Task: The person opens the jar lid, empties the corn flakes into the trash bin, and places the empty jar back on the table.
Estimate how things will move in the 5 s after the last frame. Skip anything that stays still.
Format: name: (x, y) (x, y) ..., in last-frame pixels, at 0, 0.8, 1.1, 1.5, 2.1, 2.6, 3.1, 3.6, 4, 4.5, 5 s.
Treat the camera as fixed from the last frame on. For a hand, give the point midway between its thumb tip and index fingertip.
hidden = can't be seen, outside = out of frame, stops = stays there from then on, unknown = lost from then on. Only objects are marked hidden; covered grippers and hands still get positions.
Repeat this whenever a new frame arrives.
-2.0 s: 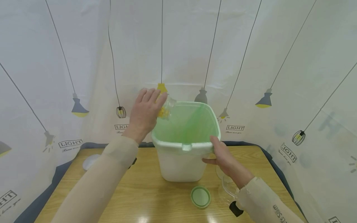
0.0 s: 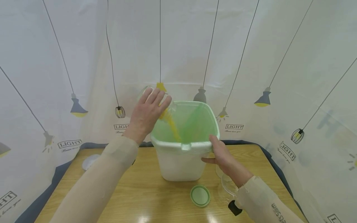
left hand: (161, 103) (163, 105) (163, 105) (163, 105) (164, 107) (166, 108) (169, 107) (170, 108) (170, 108) (169, 109) (170, 111)

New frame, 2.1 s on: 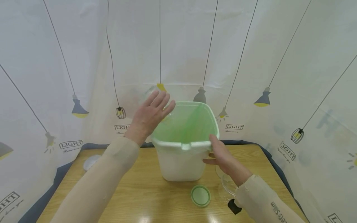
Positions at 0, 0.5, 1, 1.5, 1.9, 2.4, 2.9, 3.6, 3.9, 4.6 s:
clear open plastic jar: (158, 105) (158, 103) (160, 102) (162, 104) (162, 104) (161, 105) (160, 105) (158, 106) (153, 106) (139, 111)
left hand: (164, 107) (165, 109) (169, 108) (170, 108) (169, 108) (169, 109) (169, 111) (164, 109) (157, 105) (140, 110)

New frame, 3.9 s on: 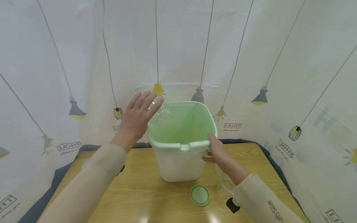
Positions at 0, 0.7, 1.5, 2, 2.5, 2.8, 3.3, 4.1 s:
clear open plastic jar: (151, 107) (135, 112) (118, 142) (129, 173) (146, 188) (160, 190) (173, 190) (178, 191)
left hand: (154, 105) (137, 111) (124, 141) (134, 170) (152, 183) (165, 185) (177, 184) (182, 184)

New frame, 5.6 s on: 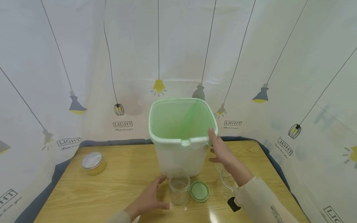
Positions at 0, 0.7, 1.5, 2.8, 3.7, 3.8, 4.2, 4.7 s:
jar of corn flakes with silver lid: (94, 163) (94, 163) (94, 163) (93, 162) (95, 164) (97, 165) (110, 169) (128, 172)
left hand: (169, 186) (130, 173) (93, 173) (96, 162) (100, 162) (102, 163) (113, 166) (132, 171)
right hand: (210, 128) (200, 162) (157, 179) (136, 195) (140, 188) (140, 187) (141, 185) (145, 179)

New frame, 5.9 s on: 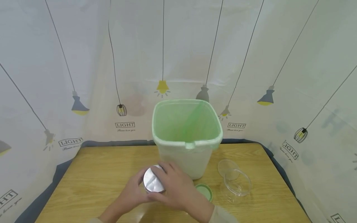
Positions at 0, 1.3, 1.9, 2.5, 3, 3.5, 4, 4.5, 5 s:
jar of corn flakes with silver lid: (155, 181) (158, 188) (156, 185) (156, 187) (155, 189) (155, 186) stops
left hand: (159, 176) (165, 184) (162, 180) (163, 182) (164, 184) (163, 181) stops
right hand: (152, 177) (155, 185) (155, 179) (151, 183) (152, 187) (150, 182) (148, 181) (151, 180) (150, 180)

